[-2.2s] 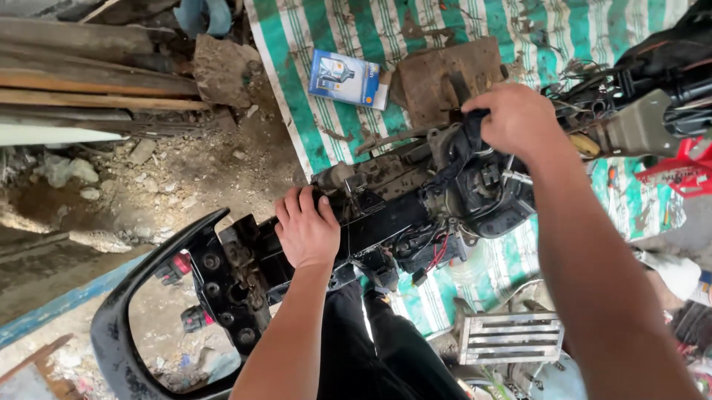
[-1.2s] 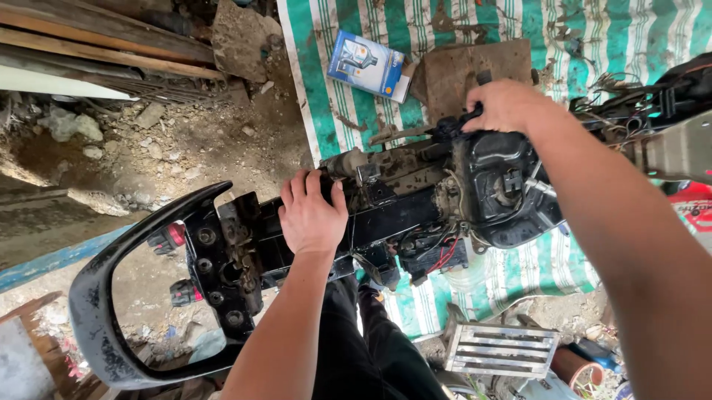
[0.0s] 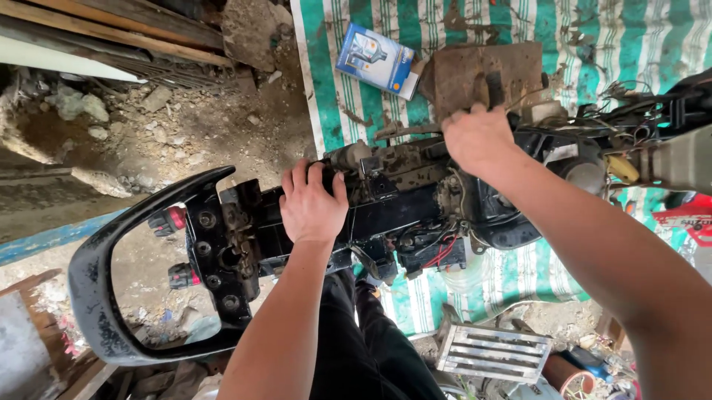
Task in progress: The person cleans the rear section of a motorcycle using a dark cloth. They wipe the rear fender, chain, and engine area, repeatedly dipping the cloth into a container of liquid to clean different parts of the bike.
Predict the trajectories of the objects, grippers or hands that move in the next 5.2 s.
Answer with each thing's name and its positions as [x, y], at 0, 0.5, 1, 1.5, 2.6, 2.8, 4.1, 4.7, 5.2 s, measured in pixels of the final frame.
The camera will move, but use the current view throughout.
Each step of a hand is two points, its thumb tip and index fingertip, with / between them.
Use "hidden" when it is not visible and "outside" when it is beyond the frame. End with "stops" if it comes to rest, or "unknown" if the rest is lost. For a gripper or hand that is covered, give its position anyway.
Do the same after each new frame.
dark cloth: hidden [454, 161] [448, 156] [447, 190] [432, 194] [441, 207] [491, 272] [476, 250] [470, 259]
left hand: [341, 177]/[321, 168] [341, 176]/[321, 166] [339, 173]/[322, 168] [339, 172]/[323, 168] [338, 173]/[324, 177] [338, 172]/[325, 177] [333, 174]/[321, 178] stops
right hand: [455, 152]/[456, 153] [449, 184]/[451, 174] [454, 173]/[453, 158] [459, 223]/[466, 198] [441, 215]/[437, 190] [452, 216]/[450, 206] [502, 292]/[507, 257] [473, 259]/[473, 236] [474, 273]/[483, 258]

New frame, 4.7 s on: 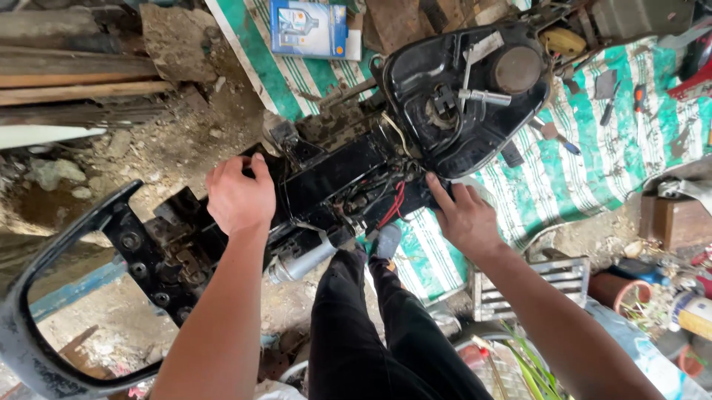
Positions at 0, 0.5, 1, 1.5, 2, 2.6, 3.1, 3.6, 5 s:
dark cloth: [441, 191] [442, 203] [417, 142] [398, 119] [387, 124] [337, 145] [329, 119] [345, 125] [311, 133]
left hand: [259, 160]/[252, 168] [258, 159]/[251, 167] [259, 159]/[251, 167] [262, 157]/[254, 167] [258, 157]/[254, 164] [260, 165]/[251, 160] [256, 175]/[247, 160] stops
right hand: [442, 201]/[431, 178] [450, 216]/[453, 198] [405, 165]/[403, 150] [403, 163]/[416, 159] [408, 164]/[414, 161] [357, 158]/[343, 140] [343, 136]/[343, 140] [378, 139]/[371, 137] [316, 129]/[308, 123]

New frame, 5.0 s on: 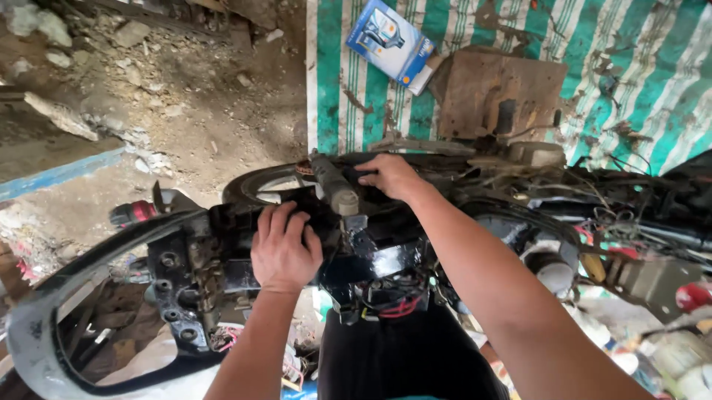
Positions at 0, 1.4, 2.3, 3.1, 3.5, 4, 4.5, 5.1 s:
dark cloth: [356, 177] [379, 207] [365, 194] [363, 172] [363, 172] [368, 189] [369, 195] [422, 195]
right hand: [363, 177]/[358, 166] [362, 202]/[359, 195] [361, 185]/[360, 179] [365, 171]/[359, 163] [370, 179]/[359, 169] [373, 192]/[366, 190] [377, 193]/[367, 199] [417, 190]/[418, 185]

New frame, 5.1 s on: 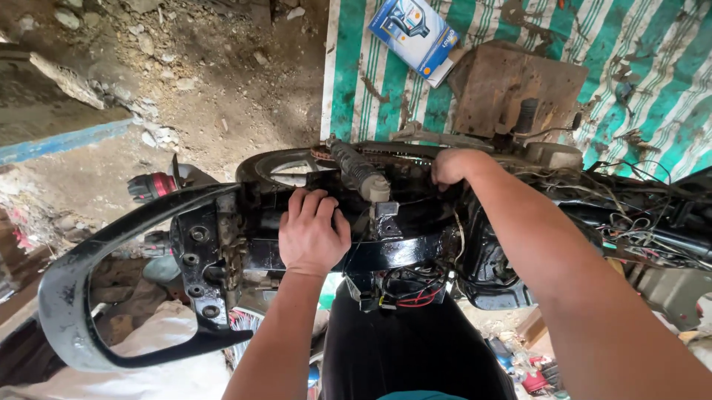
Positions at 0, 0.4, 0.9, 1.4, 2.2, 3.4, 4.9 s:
dark cloth: [441, 189] [411, 176] [430, 151] [404, 163] [401, 169] [400, 158] [400, 141]
right hand: [436, 184]/[437, 178] [416, 187]/[415, 170] [430, 154]/[426, 144] [417, 172]/[413, 157] [421, 176]/[419, 166] [400, 168]/[401, 161] [410, 156]/[409, 150]

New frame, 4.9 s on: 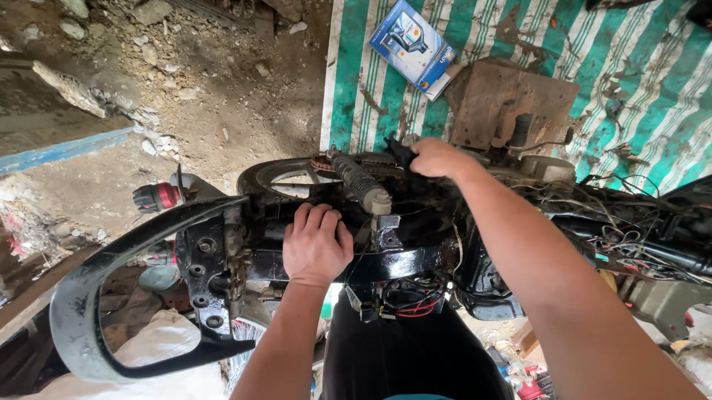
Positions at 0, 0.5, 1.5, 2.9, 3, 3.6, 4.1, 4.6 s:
dark cloth: [400, 154] [404, 178] [405, 194] [433, 198] [432, 194] [426, 203] [432, 201] [459, 194]
right hand: [410, 170]/[409, 164] [416, 187]/[416, 179] [410, 208]/[420, 206] [452, 203]/[457, 199] [443, 200]/[446, 205] [445, 208]/[445, 210] [451, 204]/[448, 198] [465, 199]/[452, 177]

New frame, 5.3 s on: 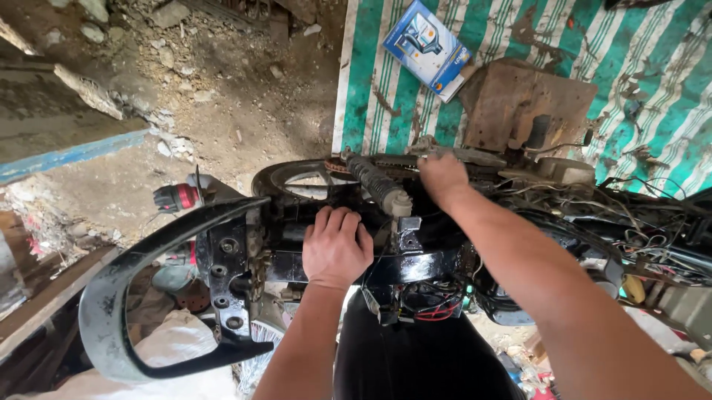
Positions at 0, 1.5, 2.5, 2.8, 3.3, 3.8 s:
dark cloth: hidden [416, 200] [439, 184] [347, 224] [327, 206] [321, 183]
left hand: [361, 227]/[359, 218] [358, 226]/[357, 219] [316, 256]/[321, 245] [296, 351]/[293, 341] [195, 237]/[139, 216] [201, 238]/[159, 229]
right hand: [429, 170]/[427, 167] [411, 200]/[407, 193] [433, 183]/[435, 176] [356, 218]/[341, 206] [324, 217]/[318, 204] [323, 190]/[324, 172]

